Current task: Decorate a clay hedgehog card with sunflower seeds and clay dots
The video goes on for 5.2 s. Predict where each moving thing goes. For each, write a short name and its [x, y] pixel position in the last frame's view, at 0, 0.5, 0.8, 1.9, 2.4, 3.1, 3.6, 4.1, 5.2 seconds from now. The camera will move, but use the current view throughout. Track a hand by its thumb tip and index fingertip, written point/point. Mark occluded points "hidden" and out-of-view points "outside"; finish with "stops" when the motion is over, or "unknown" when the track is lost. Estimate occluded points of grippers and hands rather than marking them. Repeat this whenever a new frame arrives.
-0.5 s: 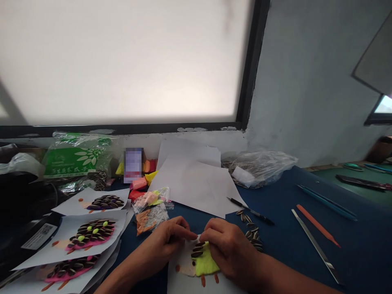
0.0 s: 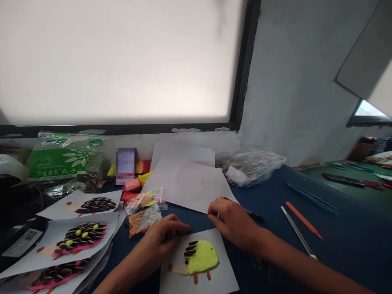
striped sunflower seed: hidden hidden hidden hidden [200, 226] [200, 228] [199, 238] [198, 240] [196, 242]
left hand: [183, 237]/[193, 235] [186, 235]/[191, 237] [182, 217]/[189, 215] [180, 234]/[190, 235] [199, 227]/[199, 234] [182, 228]/[189, 224] [174, 242]/[194, 234] stops
right hand: [211, 216]/[210, 221] [216, 189]/[216, 203] [225, 179]/[223, 190] [248, 246]/[249, 258] [201, 223]/[204, 227] [206, 226]/[204, 232] [206, 235]/[198, 239] [205, 237]/[196, 240] [203, 236]/[193, 241]

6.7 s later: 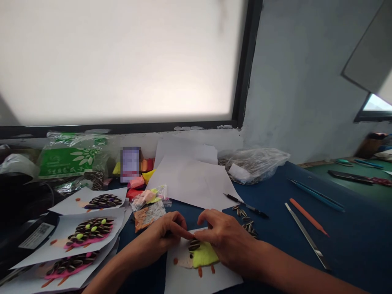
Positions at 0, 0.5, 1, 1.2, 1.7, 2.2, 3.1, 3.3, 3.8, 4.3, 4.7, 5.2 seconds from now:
striped sunflower seed: hidden hidden hidden hidden hidden hidden hidden [209, 221] [207, 229] [206, 235] [203, 232] [207, 226]
left hand: [177, 238]/[196, 242] [179, 240]/[196, 244] [178, 239]/[192, 245] [177, 238]/[189, 235] [185, 230]/[192, 229] [186, 228]/[190, 231] [188, 229]/[189, 233] [187, 231]/[188, 232] [185, 231]/[186, 234] [180, 232]/[181, 236] [185, 225]/[190, 227] [183, 232]/[198, 231]
right hand: [206, 237]/[192, 240] [205, 238]/[194, 242] [218, 214]/[204, 214] [231, 207]/[229, 211] [242, 213]/[239, 216] [228, 214]/[225, 218] [223, 209]/[218, 213] [212, 218]/[204, 224] [208, 228]/[204, 234] [211, 233]/[207, 238] [209, 228]/[204, 234] [215, 226]/[210, 230]

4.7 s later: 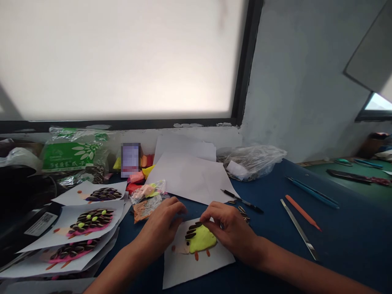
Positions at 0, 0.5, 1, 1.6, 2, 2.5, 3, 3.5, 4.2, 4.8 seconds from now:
left hand: [181, 217]/[186, 219] [180, 224]/[195, 223] [176, 227]/[189, 225] [175, 227]/[192, 225] [175, 228]/[195, 227] [175, 226]/[193, 226] [178, 226]/[194, 228] [178, 225]/[192, 232] [177, 225]/[194, 229] [176, 227]/[193, 233]
right hand: [204, 220]/[200, 226] [210, 219]/[205, 222] [205, 226]/[199, 232] [204, 223]/[196, 231] [202, 226]/[196, 232] [203, 225]/[196, 228] [209, 212]/[202, 213] [201, 229]/[191, 227] stops

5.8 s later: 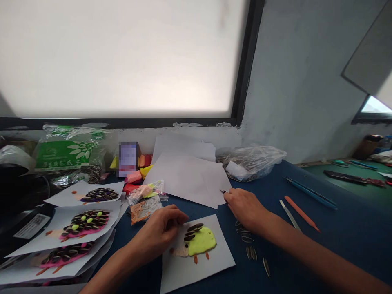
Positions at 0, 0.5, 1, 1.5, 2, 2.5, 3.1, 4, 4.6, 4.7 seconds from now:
striped sunflower seed: hidden [215, 210] [194, 241] [192, 239] stops
left hand: [178, 224]/[190, 226] [183, 215]/[190, 219] [178, 225]/[188, 225] [180, 225]/[185, 226] [186, 233]/[183, 226] [191, 236]/[181, 227] [181, 233]/[181, 225] [187, 234]/[184, 236] [184, 237]/[184, 239] [184, 236]/[184, 239]
right hand: [233, 202]/[229, 207] [214, 211]/[216, 216] [200, 237]/[197, 243] [197, 235]/[196, 243] [199, 236]/[198, 244] [198, 238]/[198, 244] [205, 223]/[202, 226] [202, 234]/[193, 239] [203, 240]/[184, 242] [202, 240]/[184, 243]

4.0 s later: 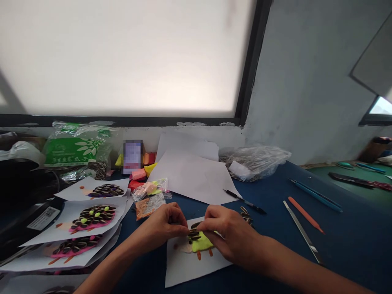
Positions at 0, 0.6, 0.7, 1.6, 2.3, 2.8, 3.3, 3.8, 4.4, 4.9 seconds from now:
small pile of sunflower seeds: [246, 216] [246, 216] [246, 216] [246, 216] [246, 216] [246, 216] [250, 234] [254, 234] [242, 227] [237, 224]
left hand: [191, 231]/[187, 233] [188, 234]/[188, 235] [187, 233]/[188, 236] [189, 234]/[190, 236] [181, 221]/[186, 221] [183, 219]/[186, 222] [182, 220]/[187, 223] [184, 220]/[187, 222] [183, 220]/[189, 219] [185, 221]/[188, 226]
right hand: [205, 231]/[197, 236] [206, 237]/[188, 239] [206, 237]/[187, 240] [208, 234]/[186, 238] [244, 207]/[243, 214] [259, 226]/[245, 219] [254, 251]/[243, 226] [273, 275]/[262, 251] [248, 215]/[237, 212] [240, 221]/[242, 223]

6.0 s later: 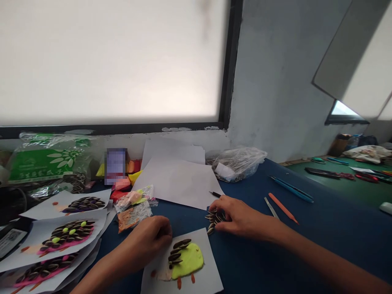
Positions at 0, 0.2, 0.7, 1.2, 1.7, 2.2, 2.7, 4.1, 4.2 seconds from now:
white card with yellow-green clay hedgehog: [182, 266] [184, 264] [187, 258] [188, 257] [188, 257] [188, 257] [187, 257] stops
striped sunflower seed: hidden hidden hidden hidden hidden [208, 210] [184, 240] [183, 253] [184, 253]
left hand: [167, 236]/[168, 241] [167, 235]/[169, 240] [169, 232]/[171, 237] [172, 229]/[174, 234] [173, 227]/[174, 233] [173, 228]/[175, 232] [173, 228]/[175, 232] [174, 255]/[176, 234] [174, 255]/[176, 234]
right hand: [214, 229]/[209, 215] [209, 227]/[206, 228] [222, 222]/[227, 225] [223, 211]/[220, 216] [222, 217]/[217, 220] [216, 211]/[210, 215] [193, 241]/[188, 246] [189, 248]/[189, 260] [188, 249]/[188, 260]

